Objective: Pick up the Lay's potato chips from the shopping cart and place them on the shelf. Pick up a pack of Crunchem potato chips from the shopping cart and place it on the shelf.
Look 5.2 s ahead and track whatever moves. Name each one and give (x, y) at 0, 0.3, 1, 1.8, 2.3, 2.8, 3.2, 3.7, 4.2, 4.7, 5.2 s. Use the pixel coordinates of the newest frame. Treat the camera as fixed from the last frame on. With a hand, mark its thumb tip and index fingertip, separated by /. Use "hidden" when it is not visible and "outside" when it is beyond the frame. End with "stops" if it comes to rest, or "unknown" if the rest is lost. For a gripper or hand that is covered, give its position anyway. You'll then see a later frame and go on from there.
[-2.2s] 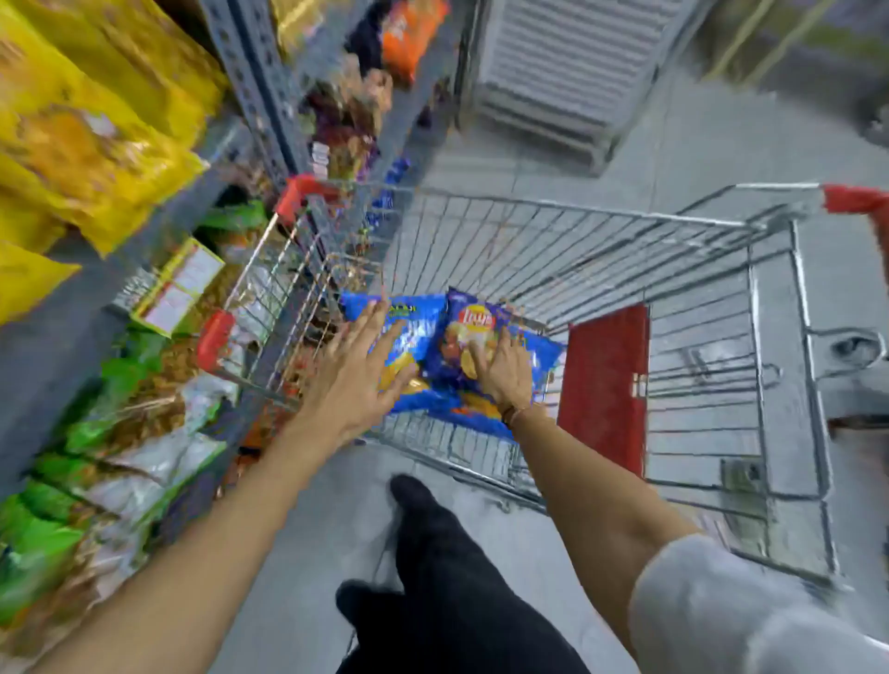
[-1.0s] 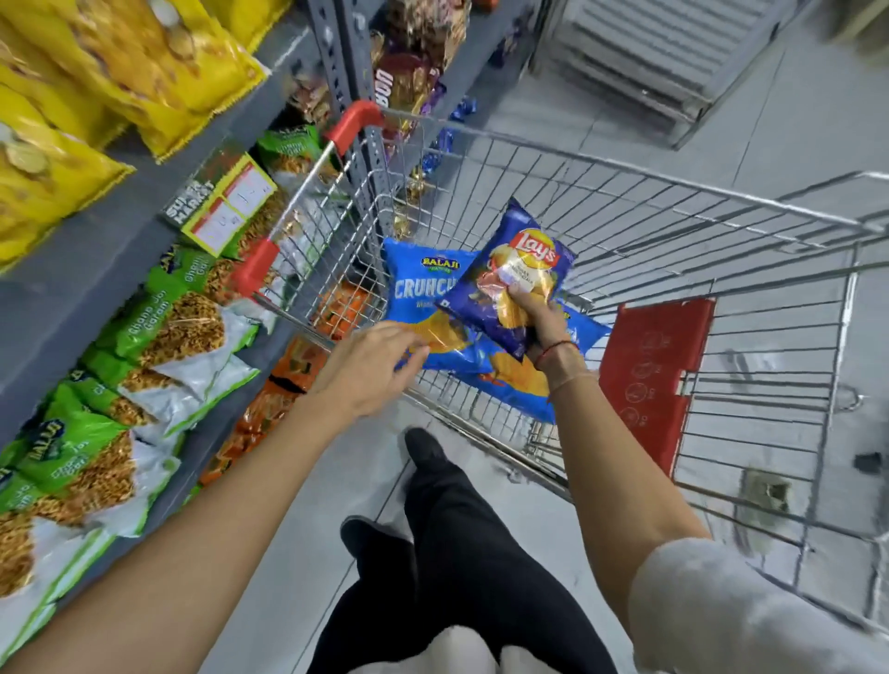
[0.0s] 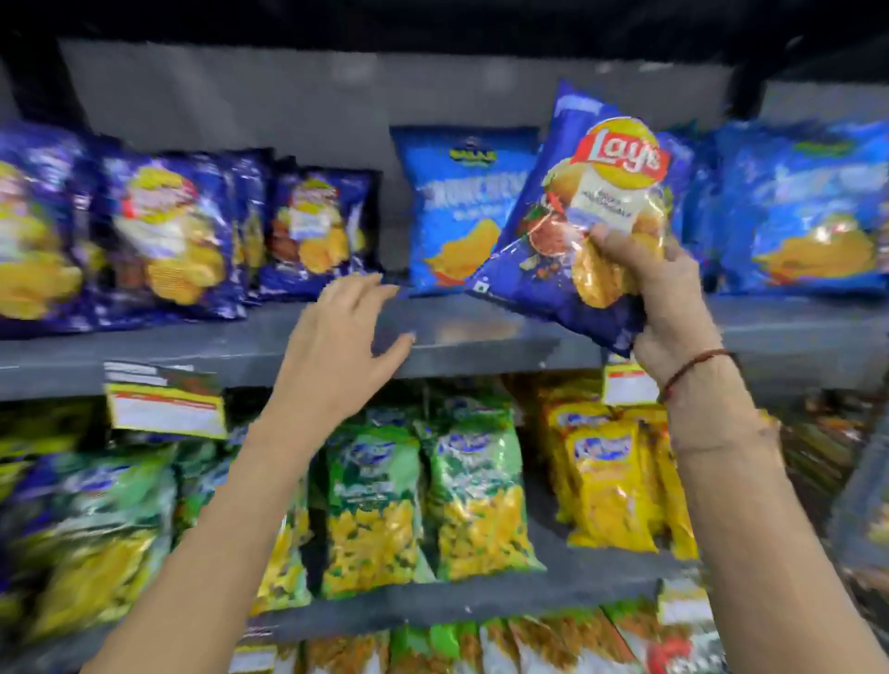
dark blue Lay's chip bag: (590, 220) (399, 193) (315, 250) hidden hidden hidden hidden hidden hidden hidden (391, 227)
blue Balaji Crunchem chip bag: outside outside outside outside outside outside outside outside outside outside (700, 209)
left hand: (410, 338)/(387, 293) (344, 371)/(303, 315) (339, 372)/(301, 317) (784, 603)/(780, 573) outside outside outside outside outside (877, 282)/(834, 244) (676, 228)/(637, 212)
right hand: (586, 235)/(596, 216) (397, 206)/(427, 192) (319, 256)/(368, 249) outside outside outside outside outside outside outside (709, 198)/(723, 190)

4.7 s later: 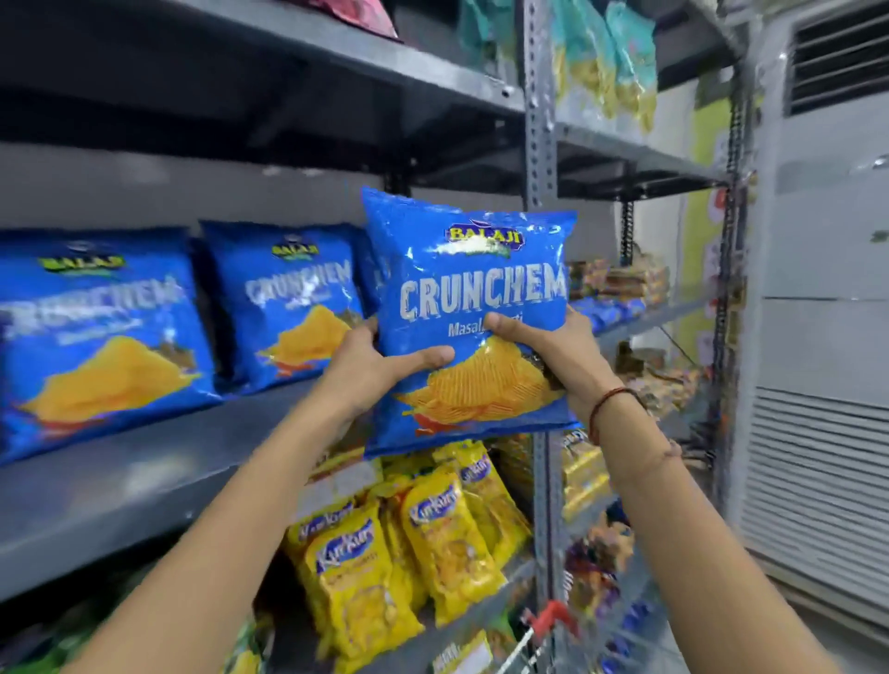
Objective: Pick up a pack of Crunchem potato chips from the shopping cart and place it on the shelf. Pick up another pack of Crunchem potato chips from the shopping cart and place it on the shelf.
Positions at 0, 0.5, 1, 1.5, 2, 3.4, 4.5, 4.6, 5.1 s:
blue Balaji Crunchem chip bag: (472, 322) (336, 305) (336, 321) (327, 315) stops
blue Balaji Crunchem chip bag: outside outside outside outside outside outside (509, 437) (460, 395) (188, 317)
left hand: (449, 356)/(426, 326) (323, 322)/(295, 308) (320, 326)/(271, 315) (489, 425)/(478, 403) outside outside (466, 492)/(445, 457) (420, 456)/(394, 419) (124, 363)/(110, 343)
right hand: (485, 328)/(498, 303) (340, 293)/(369, 280) (358, 298)/(395, 292) (533, 426)/(540, 421) outside outside (529, 454)/(539, 443) (480, 408)/(492, 398) (204, 300)/(285, 280)

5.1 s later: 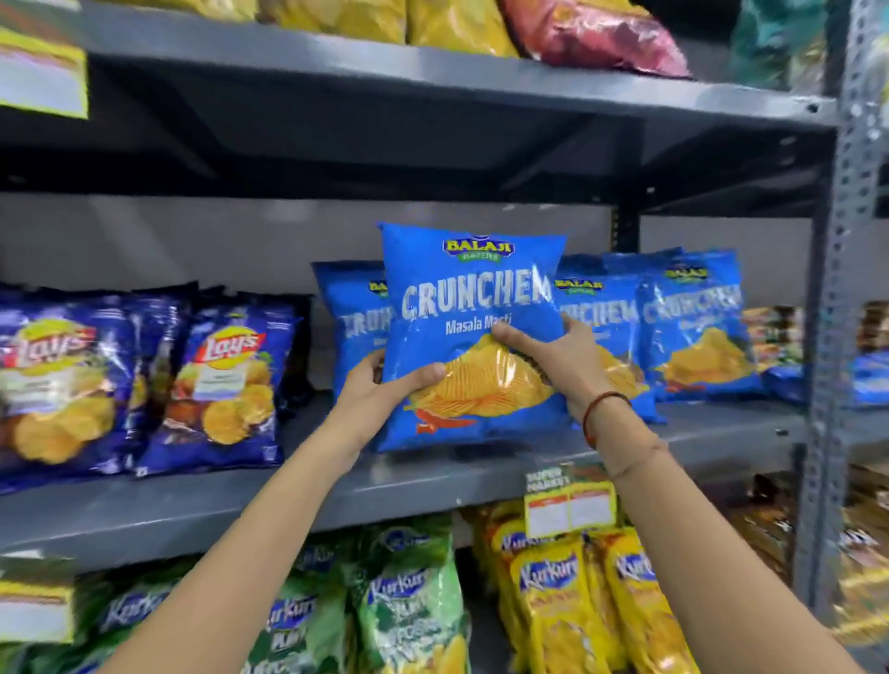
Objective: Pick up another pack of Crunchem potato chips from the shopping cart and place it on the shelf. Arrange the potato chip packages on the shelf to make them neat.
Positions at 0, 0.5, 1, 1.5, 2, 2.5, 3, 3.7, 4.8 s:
blue Balaji Crunchem chip bag: (472, 336) (425, 357) (424, 360) (430, 358) (430, 358) (430, 358) (419, 360) (404, 355) (397, 358)
left hand: (444, 370)/(420, 351) (401, 379)/(383, 374) (363, 362)/(324, 339) (199, 437)/(158, 406) (170, 454)/(141, 416) (180, 409)/(151, 366) (383, 336)/(349, 348) (375, 352)/(369, 357) (576, 377)/(548, 354)
right hand: (491, 324)/(538, 309) (439, 343)/(476, 333) (440, 326)/(502, 296) (235, 399)/(268, 388) (219, 406)/(240, 372) (241, 380)/(277, 339) (458, 333)/(489, 314) (435, 320)/(434, 324) (617, 352)/(618, 355)

